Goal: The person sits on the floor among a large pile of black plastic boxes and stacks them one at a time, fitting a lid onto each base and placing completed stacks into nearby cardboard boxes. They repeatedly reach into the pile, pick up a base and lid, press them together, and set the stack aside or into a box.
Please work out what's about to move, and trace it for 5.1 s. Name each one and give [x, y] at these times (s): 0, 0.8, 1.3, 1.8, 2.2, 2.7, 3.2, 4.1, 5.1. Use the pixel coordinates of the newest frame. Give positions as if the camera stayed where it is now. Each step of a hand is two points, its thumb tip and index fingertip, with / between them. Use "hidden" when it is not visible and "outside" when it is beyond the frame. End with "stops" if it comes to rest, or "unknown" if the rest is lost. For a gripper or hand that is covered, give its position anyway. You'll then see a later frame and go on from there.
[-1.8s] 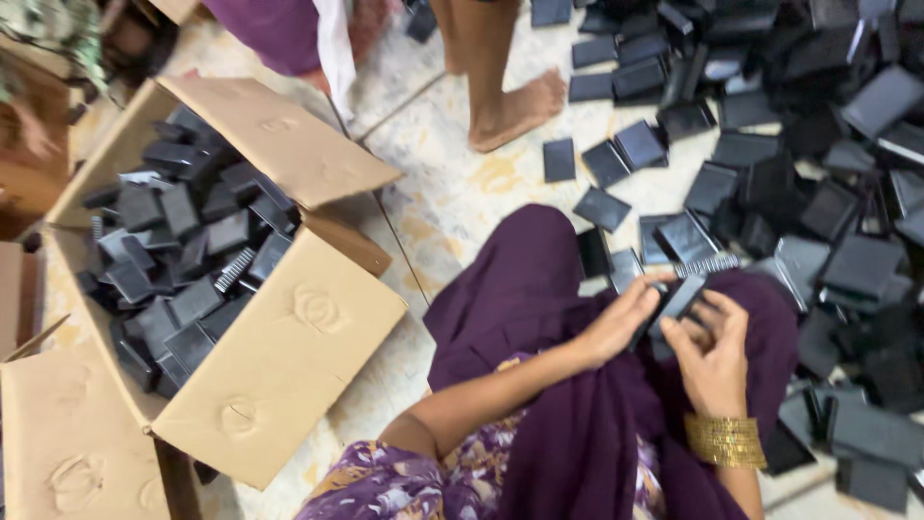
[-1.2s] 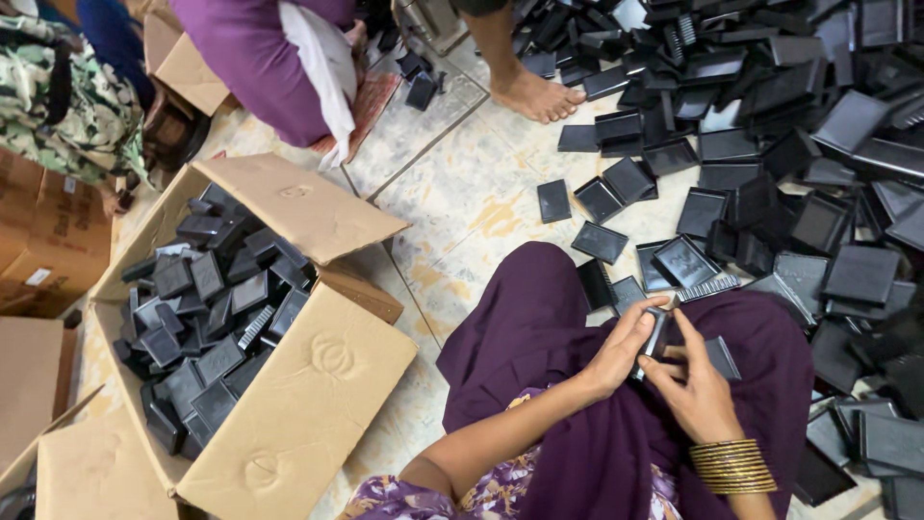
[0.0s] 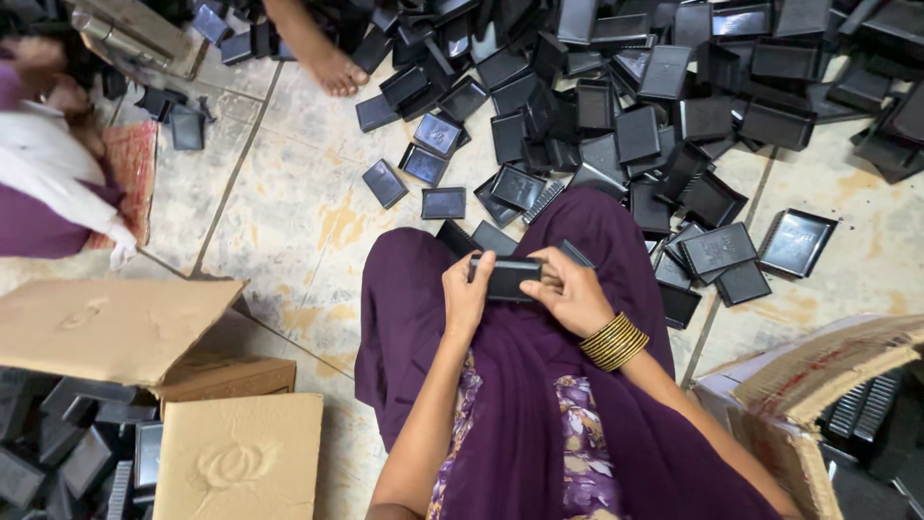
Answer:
black plastic box with lid: [508, 279] [502, 267] [504, 265] [508, 264] [514, 259] [512, 260] hidden hidden hidden
left hand: [489, 251]/[486, 274] [478, 246]/[480, 269] [481, 247]/[483, 264] [495, 254]/[486, 269] [508, 254]/[497, 263] [487, 261]/[481, 264] outside/[57, 440] [483, 288]/[487, 272] [404, 249]/[438, 235]
right hand: [522, 289]/[525, 267] [517, 273]/[529, 268] [520, 273]/[516, 256] [526, 262]/[524, 248] [533, 267]/[531, 250] [550, 246]/[542, 238] [540, 257]/[532, 251] [642, 181]/[659, 157] [582, 251]/[614, 214]

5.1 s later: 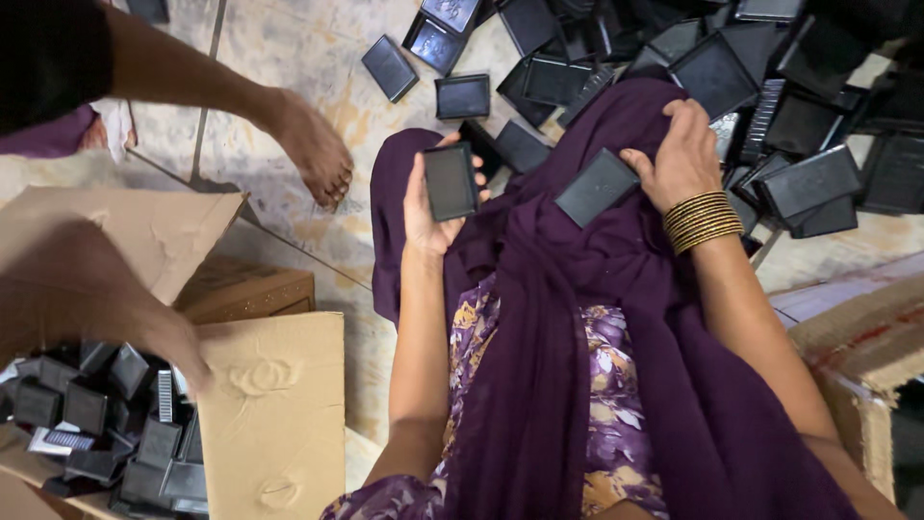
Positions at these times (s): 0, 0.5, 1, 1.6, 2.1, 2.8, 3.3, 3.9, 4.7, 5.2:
black plastic box base: [596, 188] [596, 188] [596, 188] [596, 188] [596, 188] [596, 188] [596, 188] [584, 161] [547, 216] [535, 239]
black plastic box base: [449, 181] [456, 184] [452, 184] [484, 170] [509, 169] [521, 170] [505, 199] hidden hidden hidden
black plastic box lid: hidden hidden hidden [494, 167] [521, 156] [525, 165] [507, 195] hidden hidden hidden
left hand: [416, 155]/[455, 137] [421, 156]/[462, 138] [416, 159]/[458, 141] [483, 149]/[480, 119] [479, 150]/[505, 120] [503, 149]/[507, 166] [456, 174]/[452, 179] [293, 222]/[297, 187] [594, 238]/[577, 192] [579, 218]/[565, 187]
right hand: [625, 156]/[671, 108] [560, 19]/outside unknown

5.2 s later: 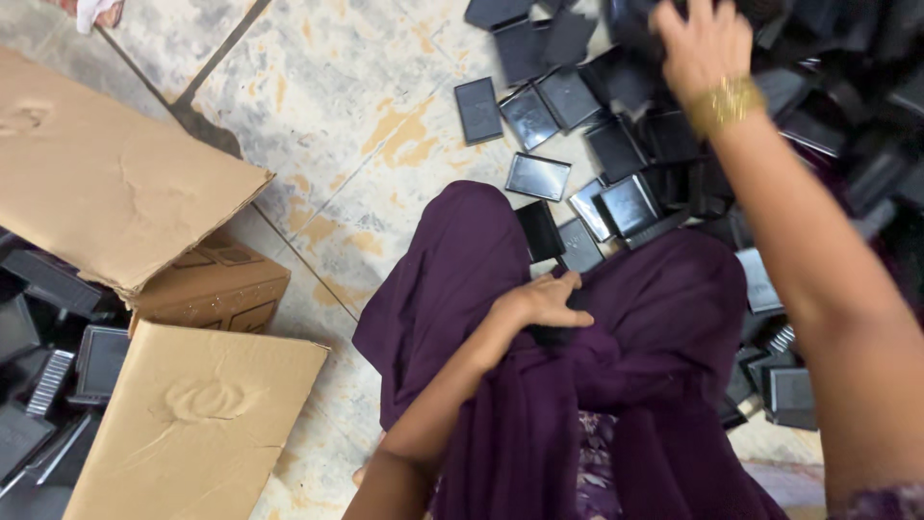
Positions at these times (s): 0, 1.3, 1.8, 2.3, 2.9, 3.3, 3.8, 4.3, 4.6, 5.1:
black plastic box base: [549, 331] [583, 269] [582, 267] [583, 269] [589, 277] [595, 280] [593, 288] [607, 295] [358, 224] hidden
black plastic box lid: hidden [617, 254] [617, 249] [592, 258] [596, 262] [593, 264] [588, 271] [599, 279] [351, 202] hidden
ribbed black plastic box base: hidden [723, 256] [723, 256] [723, 256] [723, 256] [723, 256] [723, 256] [723, 256] [723, 256] [717, 228]
left hand: [590, 322]/[577, 280] [582, 228]/[605, 210] [561, 212]/[600, 203] [556, 220]/[584, 197] [560, 228]/[586, 199] [564, 232]/[591, 206] [577, 223]/[563, 243] [595, 246]/[574, 257] [296, 237]/[337, 219] [269, 218]/[297, 198]
right hand: [683, 65]/[672, 46] [658, 256]/[644, 262] [595, 284]/[638, 235] [569, 295]/[621, 236] [574, 307]/[626, 225] [565, 306]/[618, 224] [589, 297]/[612, 265] [600, 294]/[613, 278] [668, 231]/[720, 210] [689, 229]/[740, 209]

